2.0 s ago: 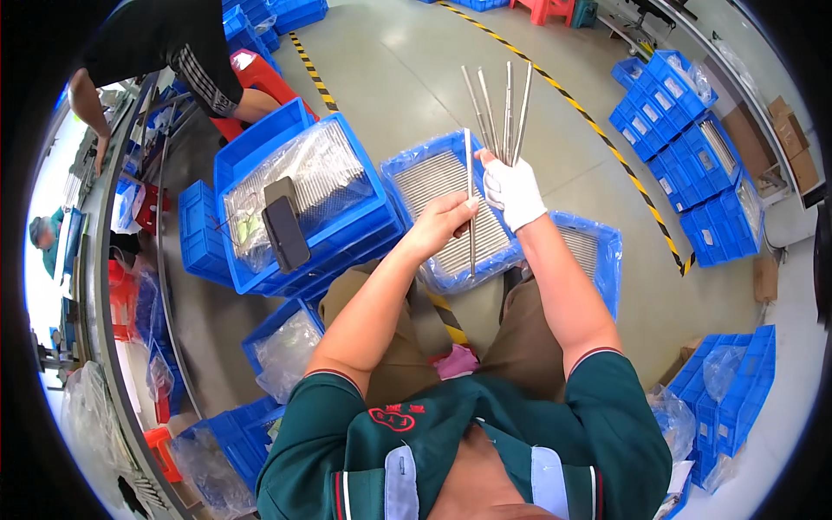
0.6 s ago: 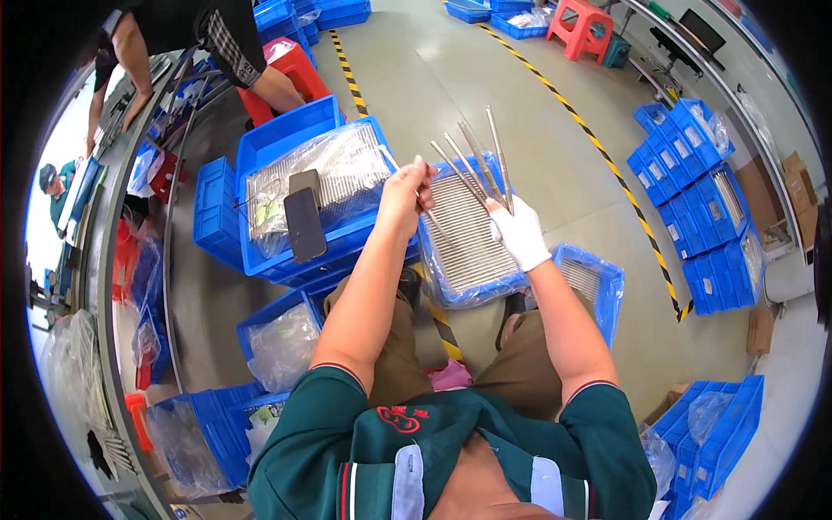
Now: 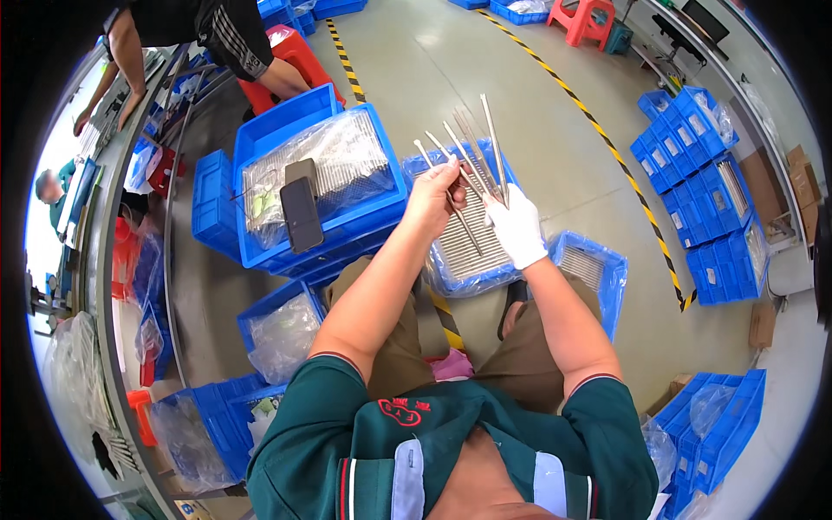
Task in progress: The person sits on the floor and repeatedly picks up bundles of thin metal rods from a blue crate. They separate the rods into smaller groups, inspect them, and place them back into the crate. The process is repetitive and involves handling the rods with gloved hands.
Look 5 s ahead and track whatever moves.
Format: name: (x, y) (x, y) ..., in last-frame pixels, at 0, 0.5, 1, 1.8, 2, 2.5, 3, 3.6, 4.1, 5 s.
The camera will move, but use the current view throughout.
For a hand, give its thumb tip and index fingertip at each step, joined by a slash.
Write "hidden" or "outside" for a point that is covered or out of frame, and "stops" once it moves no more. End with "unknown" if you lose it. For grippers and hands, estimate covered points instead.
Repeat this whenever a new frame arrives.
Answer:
bundle of thin metal rods: (478, 162) (490, 153) (524, 149) (476, 175) (485, 158) (471, 178) (473, 174) (507, 169) (515, 190) (474, 199)
left hand: (451, 158)/(465, 169) (478, 181)/(485, 196) (504, 214)/(501, 229) (480, 204)/(489, 221) (474, 187)/(483, 202) (406, 140)/(423, 149) (462, 172)/(470, 184) (502, 216)/(497, 230) (506, 214)/(502, 231) (475, 187)/(481, 204)
right hand: (488, 199)/(489, 196) (491, 182)/(494, 185) (507, 164)/(511, 170) (475, 188)/(478, 194) (487, 174)/(485, 186) (487, 203)/(486, 212) (486, 195)/(486, 200) (500, 173)/(501, 179) (513, 162)/(514, 171) (487, 176)/(484, 190)

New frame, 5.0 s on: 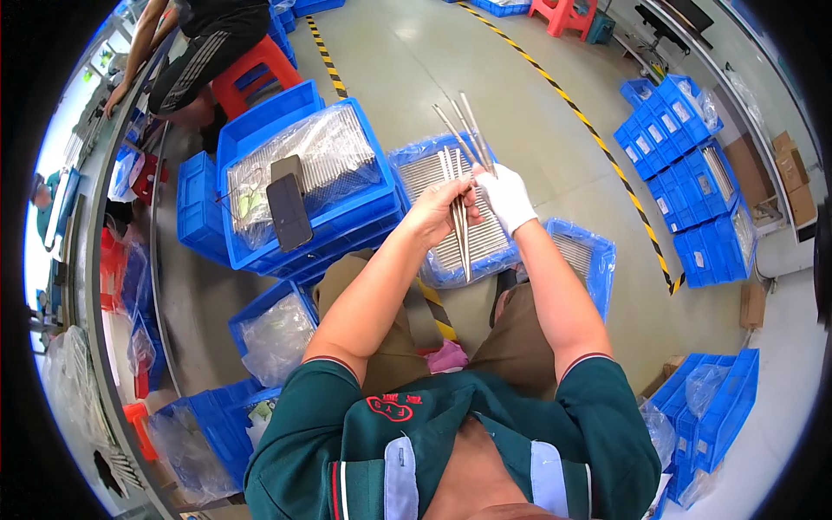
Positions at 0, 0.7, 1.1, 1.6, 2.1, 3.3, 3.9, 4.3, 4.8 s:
bundle of thin metal rods: (463, 188) (436, 185) (454, 183) (463, 183) (478, 229) (464, 217) (425, 188) (430, 191) (460, 209)
left hand: (464, 177)/(470, 194) (401, 139)/(421, 148) (446, 157)/(455, 165) (467, 174)/(471, 188) (504, 221)/(498, 235) (470, 186)/(479, 203) (404, 142)/(422, 150) (418, 144)/(432, 154) (470, 181)/(478, 193)
right hand: (475, 165)/(472, 180) (482, 196)/(480, 203) (475, 185)/(476, 189) (478, 177)/(479, 184) (479, 166)/(497, 175) (463, 169)/(468, 180) (480, 197)/(477, 199) (479, 194)/(478, 193) (475, 182)/(472, 189)

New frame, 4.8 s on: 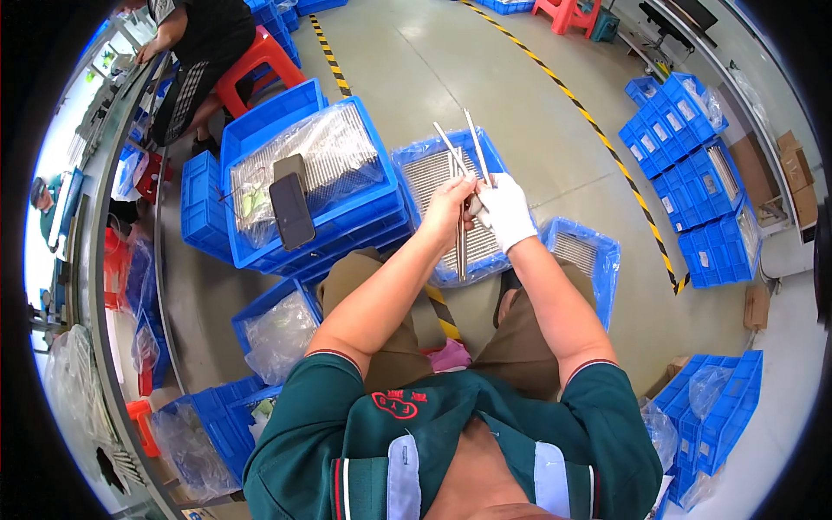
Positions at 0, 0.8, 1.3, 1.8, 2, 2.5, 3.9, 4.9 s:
bundle of thin metal rods: (462, 208) (468, 230) (464, 215) (420, 184) (419, 183) (446, 200) (466, 213) (478, 194)
left hand: (472, 180)/(480, 191) (483, 198)/(487, 214) (465, 177)/(478, 193) (397, 139)/(414, 147) (391, 138)/(411, 145) (440, 155)/(454, 165) (462, 172)/(476, 188) (493, 189)/(498, 202)
right hand: (477, 180)/(474, 188) (541, 139)/(538, 155) (469, 172)/(471, 182) (482, 191)/(469, 180) (478, 202)/(464, 189) (474, 197)/(473, 176) (491, 164)/(485, 184) (472, 235)/(480, 242)

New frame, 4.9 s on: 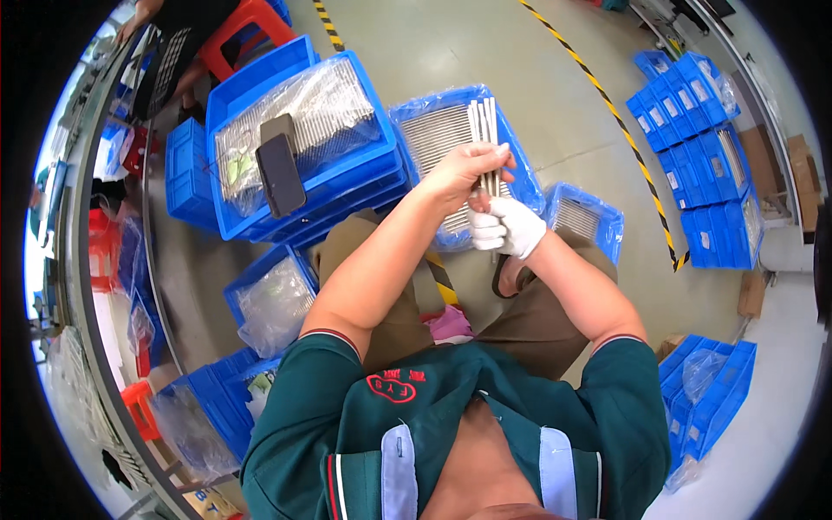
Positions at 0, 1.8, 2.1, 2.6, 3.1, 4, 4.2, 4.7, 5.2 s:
bundle of thin metal rods: (486, 156) (431, 119) (433, 120) (433, 118) (433, 121) hidden hidden hidden hidden
left hand: (503, 152)/(508, 166) (504, 243)/(495, 230) stops
right hand: (478, 201)/(487, 209) (435, 133)/(433, 119) (441, 130)/(439, 131) (457, 119)/(463, 113) (463, 112)/(469, 113) (598, 239)/(602, 237) (595, 297)/(599, 294) (573, 285)/(573, 280) (566, 284)/(564, 283)

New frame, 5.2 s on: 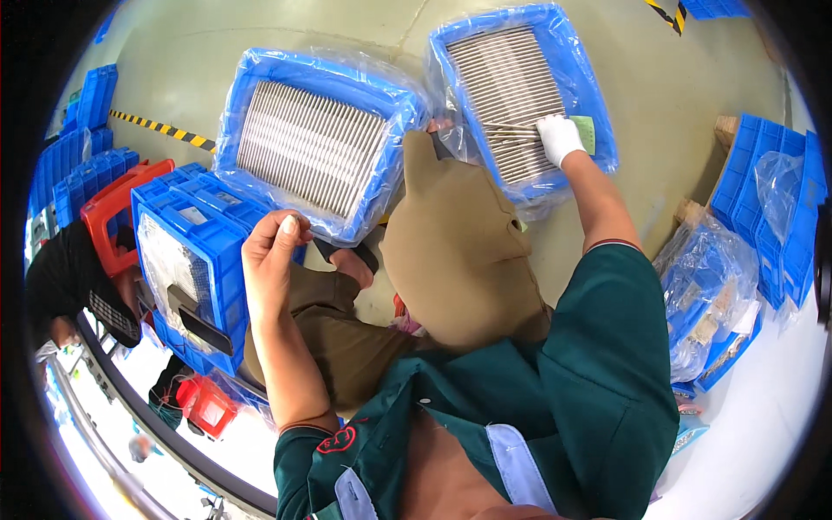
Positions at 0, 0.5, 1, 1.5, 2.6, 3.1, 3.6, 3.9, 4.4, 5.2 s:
bundle of thin metal rods: (515, 131) (515, 137) (509, 113) (150, 285) (137, 254) (132, 251) (118, 237) (182, 41) (137, 284) (160, 281)
left hand: (291, 219)/(304, 222) (291, 226)/(302, 225) (247, 234)/(270, 233) (150, 261)/(165, 243) (191, 230)/(214, 220) (237, 228)/(264, 234) (227, 239)/(256, 245) (218, 270)/(254, 276) (224, 267)/(249, 267) (156, 258)/(170, 243)
right hand: (548, 133)/(546, 132) (547, 149)/(545, 147) (527, 123)/(536, 136) (241, 193)/(262, 188) (207, 201)/(221, 188) (191, 178)/(201, 174) (186, 140)/(202, 136) outside/(247, 8) (197, 222)/(218, 205) (216, 235)/(222, 221)

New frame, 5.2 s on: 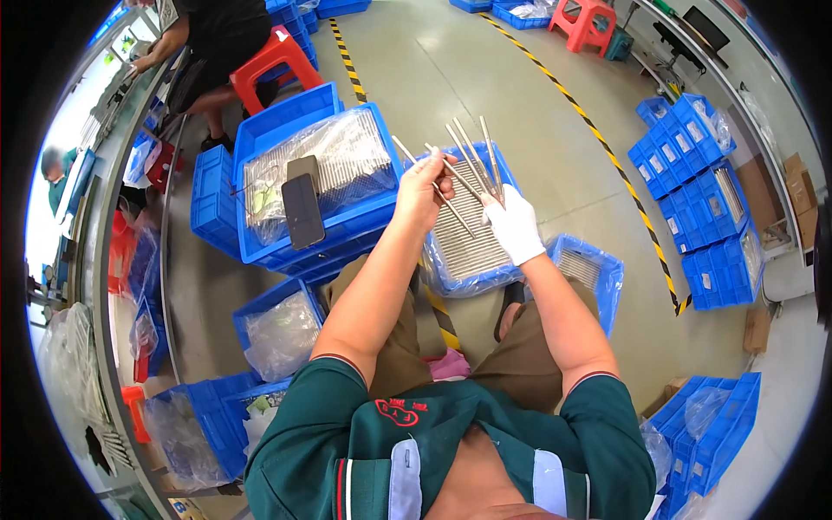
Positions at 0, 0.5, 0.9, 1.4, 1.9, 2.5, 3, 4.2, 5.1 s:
bundle of thin metal rods: (474, 169) (486, 159) (514, 158) (577, 155) (478, 179) (474, 182) (468, 178) (475, 182) (554, 162)
left hand: (436, 151)/(452, 161) (479, 181)/(486, 196) (496, 206)/(495, 222) (491, 208)/(487, 230) (482, 200)/(488, 219) (419, 148)/(438, 157) (439, 155)/(450, 166) (472, 180)/(478, 197) (495, 212)/(495, 233)
right hand: (485, 199)/(485, 199) (486, 188)/(488, 189) (498, 168)/(496, 174) (559, 148)/(558, 162) (475, 184)/(475, 196) (490, 203)/(488, 209) (488, 203)/(485, 203) (484, 192)/(480, 200) (545, 146)/(542, 160)

